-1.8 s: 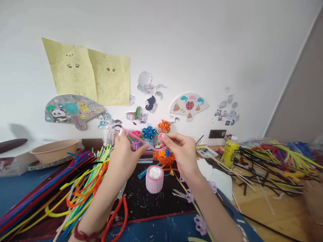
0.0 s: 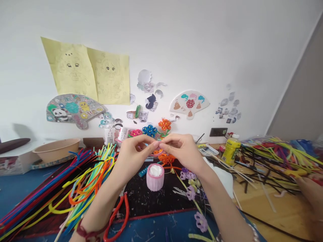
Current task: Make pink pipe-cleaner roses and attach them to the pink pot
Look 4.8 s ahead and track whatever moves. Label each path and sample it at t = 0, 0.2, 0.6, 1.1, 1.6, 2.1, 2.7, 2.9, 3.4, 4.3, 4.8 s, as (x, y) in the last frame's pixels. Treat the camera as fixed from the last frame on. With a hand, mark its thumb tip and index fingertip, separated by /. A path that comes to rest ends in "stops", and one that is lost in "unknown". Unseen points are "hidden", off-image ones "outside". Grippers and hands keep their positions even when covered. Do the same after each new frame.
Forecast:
coiled pink pipe cleaner: (159, 144) (160, 153) (159, 139) (159, 153) (157, 142) (160, 157) (159, 141) (160, 143) (161, 151) (161, 148) (160, 148)
left hand: (161, 144)/(159, 148) (162, 149)/(159, 155) (158, 138)/(158, 142) (159, 148)/(158, 152) (158, 139)/(156, 143) (159, 154)/(159, 159) (160, 142)/(159, 142) (161, 143)/(160, 145) (161, 147)/(159, 152) stops
right hand: (158, 145)/(157, 147) (158, 148)/(158, 154) (157, 140)/(157, 143) (156, 152)/(156, 154) (155, 146)/(156, 145) (159, 156)/(158, 159) (159, 144)/(159, 142) (159, 145)/(159, 146) (158, 150)/(158, 150) (159, 148)/(158, 147) (158, 150)/(157, 150)

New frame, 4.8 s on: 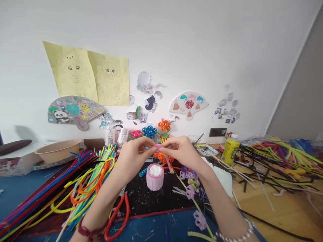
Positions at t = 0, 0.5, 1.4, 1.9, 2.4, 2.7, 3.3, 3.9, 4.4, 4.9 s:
left hand: (160, 148)/(158, 150) (158, 146)/(158, 150) (156, 149)/(157, 153) (157, 143)/(156, 144) (160, 152)/(159, 157) (162, 150)/(159, 156) (161, 150)/(160, 153) (159, 149)/(159, 153) (161, 147)/(159, 149) (159, 146)/(158, 149)

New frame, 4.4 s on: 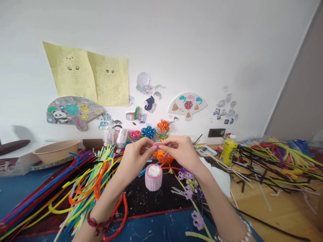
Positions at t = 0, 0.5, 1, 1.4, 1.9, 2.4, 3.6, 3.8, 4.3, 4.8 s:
left hand: (159, 147)/(157, 149) (158, 146)/(156, 149) (159, 150)/(158, 150) (156, 150)/(158, 155) (159, 146)/(155, 151) (159, 145)/(156, 151) (159, 149)/(155, 158) (158, 147)/(154, 156) (158, 147)/(155, 157) (158, 147)/(156, 154)

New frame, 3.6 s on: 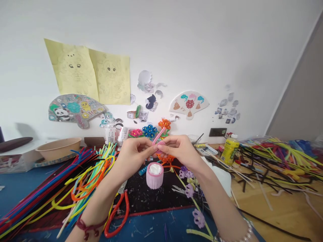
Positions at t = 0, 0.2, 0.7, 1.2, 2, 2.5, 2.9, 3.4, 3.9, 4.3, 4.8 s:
left hand: (161, 147)/(157, 156) (160, 145)/(156, 154) (160, 145)/(157, 156) (160, 146)/(158, 152) (152, 138)/(150, 138) (159, 142)/(158, 146) (156, 138)/(155, 145) (154, 140)/(158, 134) (158, 148)/(156, 153) (157, 144)/(156, 149) (154, 143)/(158, 143)
right hand: (156, 146)/(157, 147) (156, 143)/(159, 146) (158, 146)/(158, 147) (157, 147)/(158, 151) (161, 143)/(163, 142) (158, 142)/(157, 141) (161, 145)/(164, 143) (159, 142)/(161, 140) (159, 149)/(158, 139) (159, 145)/(157, 143) (154, 144)/(155, 147)

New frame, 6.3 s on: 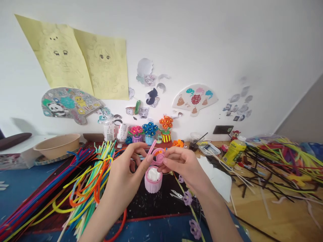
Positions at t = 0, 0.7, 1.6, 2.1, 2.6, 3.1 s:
coiled pink pipe cleaner: (157, 157) (154, 159) (155, 155) (144, 173) (122, 206) (94, 226)
left hand: (152, 155)/(150, 150) (156, 161)/(155, 167) (152, 158)/(155, 164) (141, 182)/(144, 191) (95, 237)/(100, 209) outside
right hand: (158, 160)/(162, 160) (154, 164)/(154, 167) (158, 155)/(159, 157) (155, 167)/(155, 169) (129, 207)/(133, 204) (104, 225)/(109, 221)

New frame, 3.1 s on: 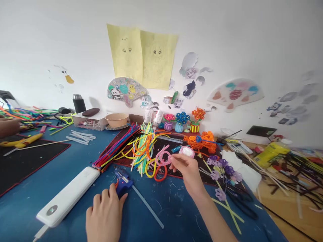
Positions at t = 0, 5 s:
coiled pink pipe cleaner: (164, 157) (170, 142)
right hand: (171, 157)/(170, 159) (170, 145)/(172, 145)

